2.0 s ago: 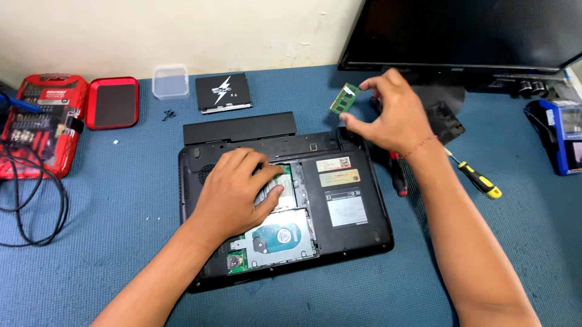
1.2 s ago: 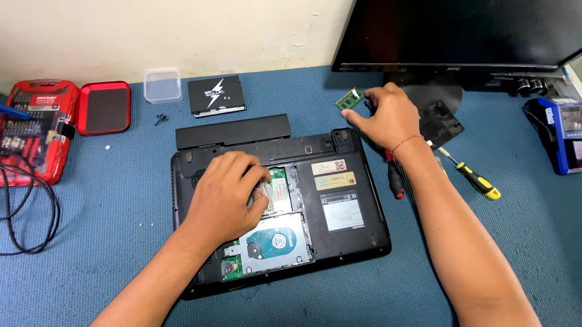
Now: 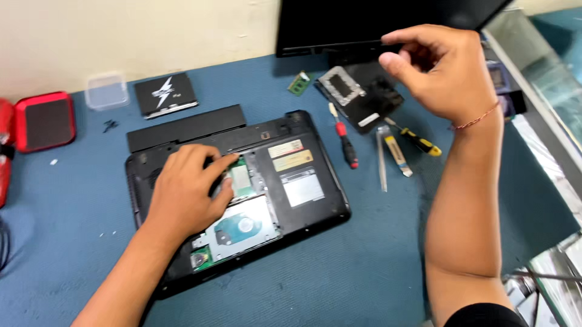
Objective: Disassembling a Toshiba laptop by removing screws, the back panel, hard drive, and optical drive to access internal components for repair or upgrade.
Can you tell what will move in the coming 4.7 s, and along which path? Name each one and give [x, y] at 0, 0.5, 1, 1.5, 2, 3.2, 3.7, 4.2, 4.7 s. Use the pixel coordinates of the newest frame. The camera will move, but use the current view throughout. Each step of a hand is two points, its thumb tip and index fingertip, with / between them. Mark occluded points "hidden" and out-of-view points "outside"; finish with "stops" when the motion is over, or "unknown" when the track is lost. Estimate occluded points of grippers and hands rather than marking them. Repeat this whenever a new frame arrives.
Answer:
red and black screwdriver: [345, 140] [359, 131] [354, 111] [282, 109] [266, 130] [253, 136] [257, 133] [259, 131] [261, 129]
left hand: [228, 181]/[237, 157] [229, 175]/[236, 156] [224, 180]/[231, 161] [226, 175]/[225, 154] [218, 169]/[210, 150] [63, 138]/[84, 142] [88, 139]/[81, 148] [96, 146]/[90, 149] [93, 144]/[90, 146]
right hand: [380, 60]/[380, 49] [363, 153]/[375, 144] [373, 101]/[364, 88] [294, 94]/[287, 92] [273, 117]/[280, 116] [256, 136]/[270, 122] [259, 130]/[272, 120] [261, 124]/[274, 115] [263, 121]/[275, 112]

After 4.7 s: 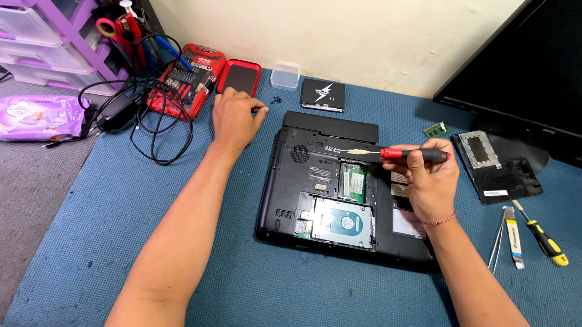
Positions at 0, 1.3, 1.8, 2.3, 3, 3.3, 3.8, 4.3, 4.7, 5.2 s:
red and black screwdriver: [404, 154] [404, 153] [429, 148] [429, 162] [417, 169] [417, 161] [423, 171] [419, 163] [417, 162] [414, 171]
left hand: [264, 109]/[262, 110] [265, 103]/[266, 102] [269, 98]/[267, 99] [278, 102]/[268, 103] [279, 100]/[269, 101] [300, 94]/[293, 98] [421, 177]/[426, 187] [432, 152]/[412, 153] [454, 177]/[427, 147] [432, 149]/[431, 153]
right hand: [418, 148]/[426, 146] [416, 148]/[422, 146] [447, 139]/[447, 133] [443, 155]/[470, 129] [418, 169]/[451, 139] [405, 156]/[429, 136] [409, 186]/[405, 178] [398, 194]/[407, 180] [417, 168]/[416, 145] [390, 202]/[400, 166]

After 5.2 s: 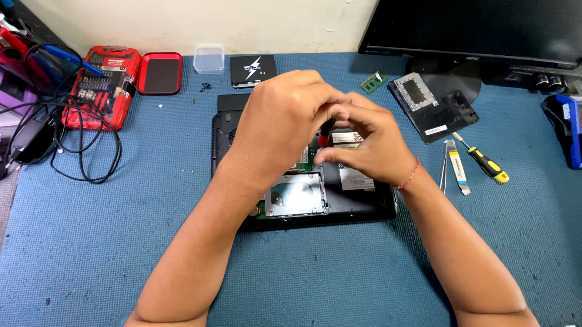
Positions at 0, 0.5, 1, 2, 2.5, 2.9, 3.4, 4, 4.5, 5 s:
red and black screwdriver: [327, 128] [327, 120] [334, 135] [332, 136] [331, 127] [323, 136] [324, 132] [325, 125] [324, 136] [367, 102]
left hand: [337, 102]/[336, 107] [346, 110]/[333, 102] [356, 124]/[341, 123] [354, 126]/[326, 124] [346, 141]/[335, 93] [340, 119]/[328, 117] [333, 121]/[343, 80] [369, 126]/[307, 111] [342, 117]/[324, 112] [313, 95]/[303, 97]
right hand: [315, 164]/[317, 126] [328, 135]/[321, 127] [312, 180]/[316, 155] [308, 173]/[322, 150] [325, 139]/[323, 131] [326, 143]/[324, 134] [324, 142]/[318, 120] [315, 144]/[335, 144] [308, 163]/[318, 136] [359, 122]/[354, 80]

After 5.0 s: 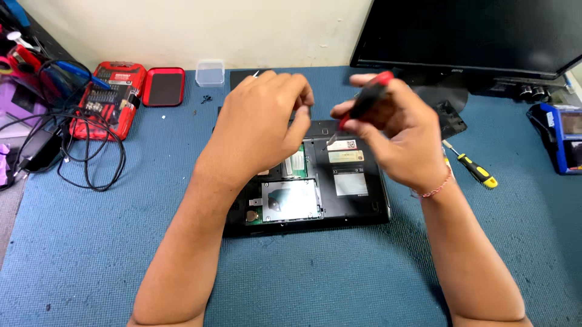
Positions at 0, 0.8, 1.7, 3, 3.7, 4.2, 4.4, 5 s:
red and black screwdriver: [356, 109] [414, 80] [393, 99] [332, 114] [324, 119] [323, 118] [322, 119] [356, 150]
left hand: [307, 102]/[298, 105] [341, 108]/[337, 106] [329, 99]/[323, 102] [246, 159]/[246, 160] [246, 156]/[249, 157] stops
right hand: [350, 127]/[344, 89] [408, 80]/[432, 70] [383, 98]/[406, 95] [336, 107]/[335, 110] [326, 111]/[328, 110] [325, 111]/[326, 109] [325, 111]/[326, 109] [358, 148]/[369, 128]

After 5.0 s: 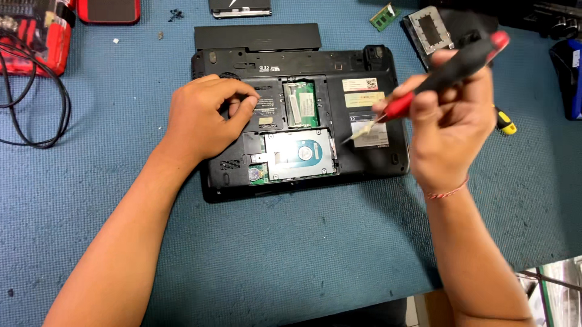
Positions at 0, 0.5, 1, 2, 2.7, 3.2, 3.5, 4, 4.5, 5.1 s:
red and black screwdriver: [418, 94] [381, 141] [380, 146] [372, 172] [398, 172] [384, 166] [398, 164] [390, 156] stops
left hand: [250, 98]/[255, 102] [250, 98]/[256, 102] [251, 98]/[256, 102] [367, 179]/[436, 164] [471, 173]/[407, 162] [398, 170]/[454, 157] [443, 178]/[423, 154] [422, 164]/[458, 130] [448, 141]/[387, 147] [434, 156]/[421, 143]
right hand: [428, 91]/[439, 61] [378, 144]/[393, 118] [374, 150]/[390, 119] [347, 171]/[369, 165] [344, 190]/[379, 177] [370, 161]/[393, 164] [367, 207]/[385, 161] [377, 163]/[388, 129] [347, 177]/[377, 155] [371, 173]/[378, 137]

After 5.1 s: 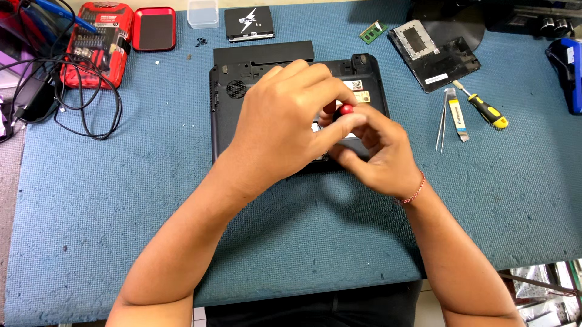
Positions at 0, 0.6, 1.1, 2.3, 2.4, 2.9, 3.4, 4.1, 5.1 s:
red and black screwdriver: [338, 118] [342, 116] [339, 122] [366, 107] [379, 95] [403, 85] [402, 86] [389, 97] [389, 96]
left hand: [361, 113]/[352, 103] [333, 125]/[374, 88] [376, 126]/[335, 108] [307, 96]/[317, 91] [308, 107]/[318, 100] [314, 119]/[313, 115] [315, 88]/[307, 99] [327, 105]/[319, 98] [320, 130]/[318, 90]
right hand: [335, 143]/[337, 112] [338, 138]/[342, 107] [323, 149]/[328, 132] [354, 118]/[363, 92] [365, 108]/[372, 85] [397, 91]/[405, 71] [396, 91]/[407, 76] [382, 99]/[396, 87] [381, 90]/[399, 92]

